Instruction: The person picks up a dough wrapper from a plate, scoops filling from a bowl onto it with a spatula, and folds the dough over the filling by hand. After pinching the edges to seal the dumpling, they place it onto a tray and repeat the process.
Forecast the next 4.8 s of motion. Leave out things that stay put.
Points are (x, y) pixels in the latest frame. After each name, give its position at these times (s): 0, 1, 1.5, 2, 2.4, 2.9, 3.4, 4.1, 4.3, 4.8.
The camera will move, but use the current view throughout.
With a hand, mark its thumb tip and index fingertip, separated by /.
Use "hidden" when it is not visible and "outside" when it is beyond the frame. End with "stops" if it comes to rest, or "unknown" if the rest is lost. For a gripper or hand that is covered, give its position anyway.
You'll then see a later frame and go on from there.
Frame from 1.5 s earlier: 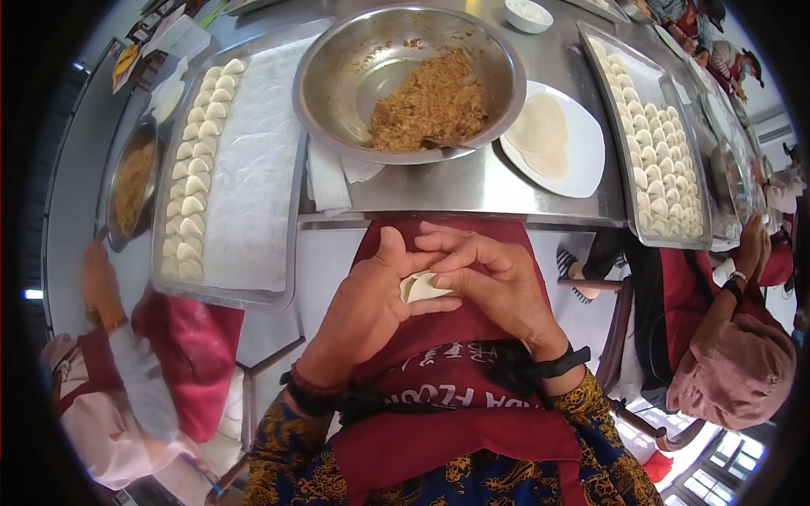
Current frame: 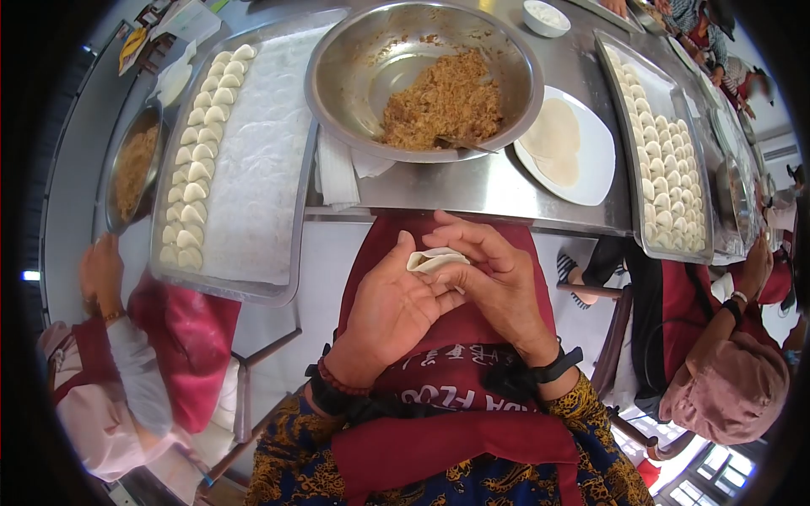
white crescent dumpling: (437, 262) (447, 268) (448, 266) (449, 276) (450, 274) (450, 276) (448, 273) (445, 268) (447, 263) (442, 272)
left hand: (398, 231)/(453, 241) (412, 232)/(460, 238) (422, 242)/(461, 246) (397, 228)/(459, 233) (396, 228)/(460, 235) (392, 227)/(462, 236) (395, 229)/(458, 233) (403, 229)/(464, 243) (392, 226)/(456, 232) (400, 229)/(456, 233)
right hand: (446, 265)/(441, 250) (448, 263)/(442, 255) (442, 268)/(436, 241) (439, 275)/(429, 256) (441, 277)/(433, 260) (446, 272)/(437, 260) (439, 281)/(431, 266) (451, 264)/(443, 255) (451, 263)/(442, 246) (447, 274)/(441, 264)

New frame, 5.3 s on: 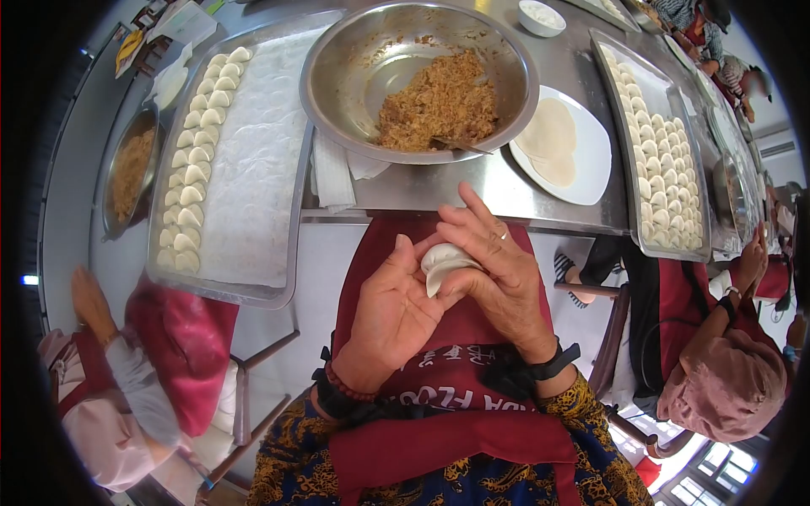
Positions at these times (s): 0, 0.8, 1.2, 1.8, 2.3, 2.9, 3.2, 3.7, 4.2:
white crescent dumpling: (444, 264) (438, 266) (435, 269) (434, 265) (434, 262) (584, 179) (650, 97) (645, 60) (632, 62)
left hand: (395, 237)/(446, 231) (391, 237)/(439, 231) (401, 232)/(452, 229) (398, 232)/(449, 242) (398, 216)/(458, 235) (415, 194)/(449, 219) (396, 218)/(424, 234) (410, 214)/(429, 229) (374, 235)/(401, 249)
right hand: (442, 270)/(438, 244) (437, 280)/(433, 233) (440, 274)/(438, 257) (431, 298)/(427, 284) (453, 269)/(444, 263) (594, 173)/(585, 167) (647, 86)/(640, 84) (643, 57)/(641, 56) (634, 61)/(633, 59)

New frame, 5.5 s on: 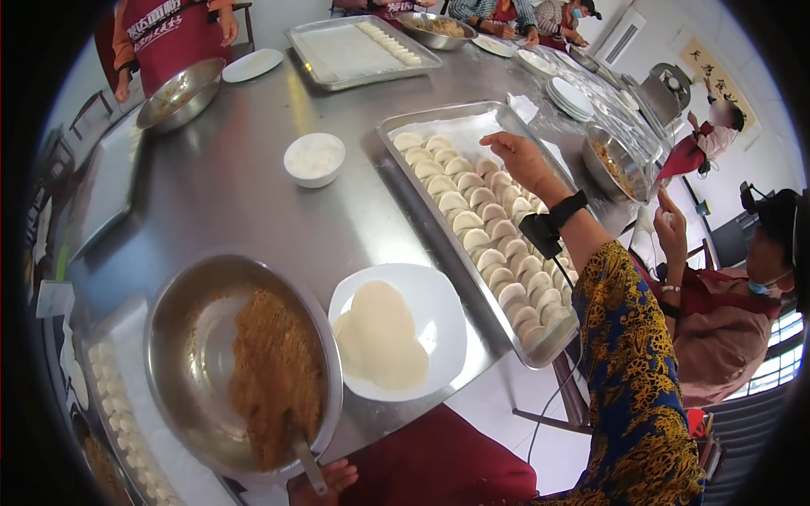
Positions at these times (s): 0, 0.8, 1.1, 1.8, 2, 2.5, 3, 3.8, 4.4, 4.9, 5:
round dough wrapper: (382, 331) (384, 296) (380, 293) (418, 296) (392, 374) (347, 480) (341, 486) (325, 474) (297, 460) (282, 460) (282, 461)
flat metal spatula: (308, 463) (308, 463) (308, 463) (308, 463) (308, 463) (308, 463) (297, 452) (299, 444) (294, 450) (301, 499) (307, 505)
left hand: (311, 468)/(331, 462) (335, 493)/(357, 489) (336, 498)/(357, 494) (332, 499)/(356, 494) (321, 493)/(358, 486) outside/(333, 493) outside/(323, 501) (272, 503)/(300, 490) (235, 501)/(262, 478) (225, 504)/(241, 481) (225, 504)/(240, 481)
right hand: (491, 147)/(482, 142) (350, 380)/(344, 357) (343, 362)/(344, 344) (462, 305)/(434, 299) (423, 395)/(389, 386) (351, 483)/(344, 466) (303, 471)/(301, 459) (294, 462)/(293, 446) (300, 455)/(288, 441) outside/(302, 493) outside/(311, 503)

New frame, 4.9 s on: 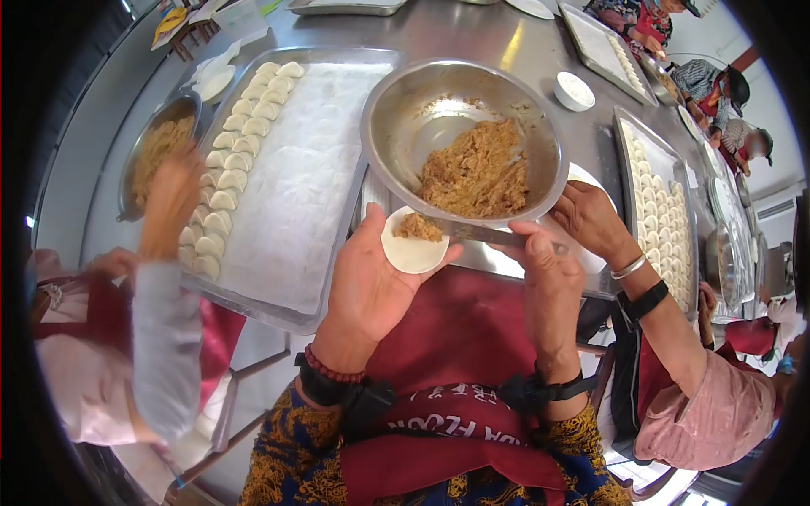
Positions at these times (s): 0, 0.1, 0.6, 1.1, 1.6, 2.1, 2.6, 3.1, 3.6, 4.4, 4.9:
round dough wrapper: (415, 240) (413, 241) (407, 252) (410, 264) (413, 263) (422, 266) (443, 280) (454, 291) (471, 301) stops
flat metal spatula: (489, 235) (483, 248) (435, 279) (439, 296) (464, 310) (489, 275) (494, 220) stops
left hand: (371, 205)/(420, 197) (368, 206)/(417, 198) (360, 218)/(409, 217) (365, 231)/(413, 232) (365, 230)/(421, 235) (375, 235)/(420, 233) (392, 243)/(451, 253) (403, 252)/(465, 261) (477, 304)/(489, 279) (448, 295)/(468, 266) (458, 302)/(476, 272)
right hand: (542, 234)/(509, 223) (525, 256)/(501, 241) (453, 339)/(449, 314) (462, 345)/(458, 331) (483, 357)/(484, 340) (507, 326)/(510, 309) (494, 228)/(500, 216) (482, 319)/(485, 306) (486, 311)/(486, 304) (490, 304)/(496, 265) (496, 297)/(482, 277)

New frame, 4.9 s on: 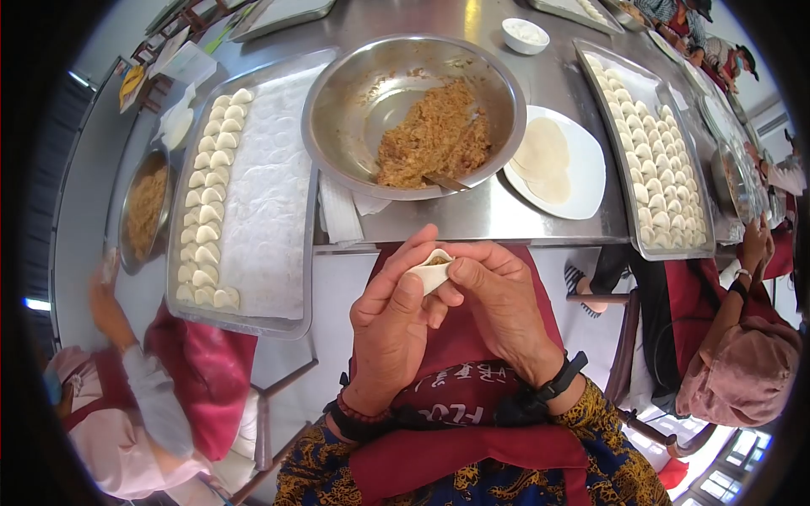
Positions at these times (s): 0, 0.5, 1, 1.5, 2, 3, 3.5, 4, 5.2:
round dough wrapper: (432, 272) (441, 268) (440, 278) (444, 278) (444, 291) (423, 301) (426, 286) (431, 300) (435, 289)
left hand: (408, 279)/(428, 244) (418, 276)/(435, 241) (443, 281)/(437, 234) (440, 283)/(444, 243) (426, 272)/(454, 246) (387, 262)/(447, 271) (375, 253)/(444, 254) (390, 257)/(448, 264) (407, 262)/(450, 258)
right hand: (456, 266)/(438, 247) (455, 266)/(448, 246) (459, 272)/(450, 256) (457, 271)/(451, 261) (451, 284)/(441, 274) (442, 295)/(438, 283) (435, 287)/(429, 276) (434, 302)/(423, 275) (439, 294)/(436, 283)

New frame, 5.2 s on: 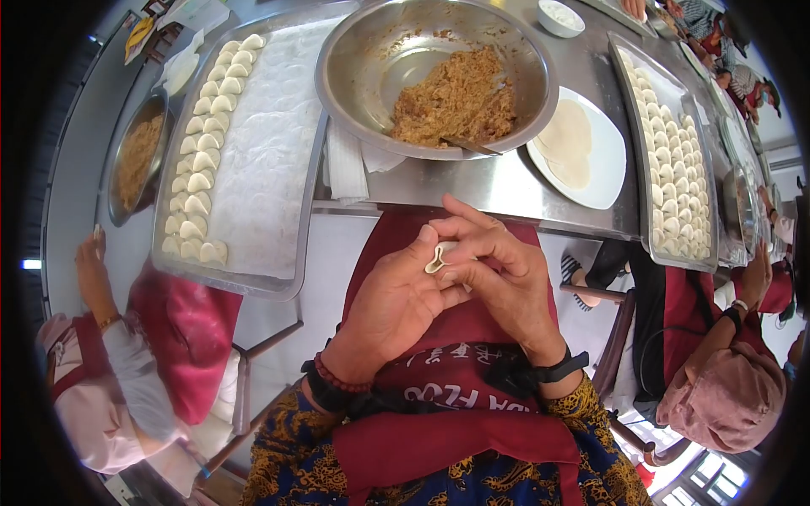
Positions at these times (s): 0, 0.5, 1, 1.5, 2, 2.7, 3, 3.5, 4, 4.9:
round dough wrapper: (445, 261) (450, 274) (453, 262) (457, 263) (452, 266) (458, 283) (453, 266) (447, 255) stops
left hand: (419, 227)/(464, 228) (416, 221)/(465, 227) (416, 225)/(470, 229) (430, 237)/(469, 239) (395, 220)/(465, 227) (399, 218)/(471, 228) (393, 217)/(468, 226) (388, 215)/(461, 219) (406, 224)/(461, 221) (415, 234)/(450, 218)
right hand: (449, 267)/(448, 254) (446, 268)/(442, 255) (451, 256)/(447, 248) (446, 262)/(443, 232) (447, 267)/(439, 253) (443, 271)/(436, 259) (449, 265)/(442, 252) (455, 256)/(448, 241) (457, 255)/(447, 240) (449, 273)/(447, 222)

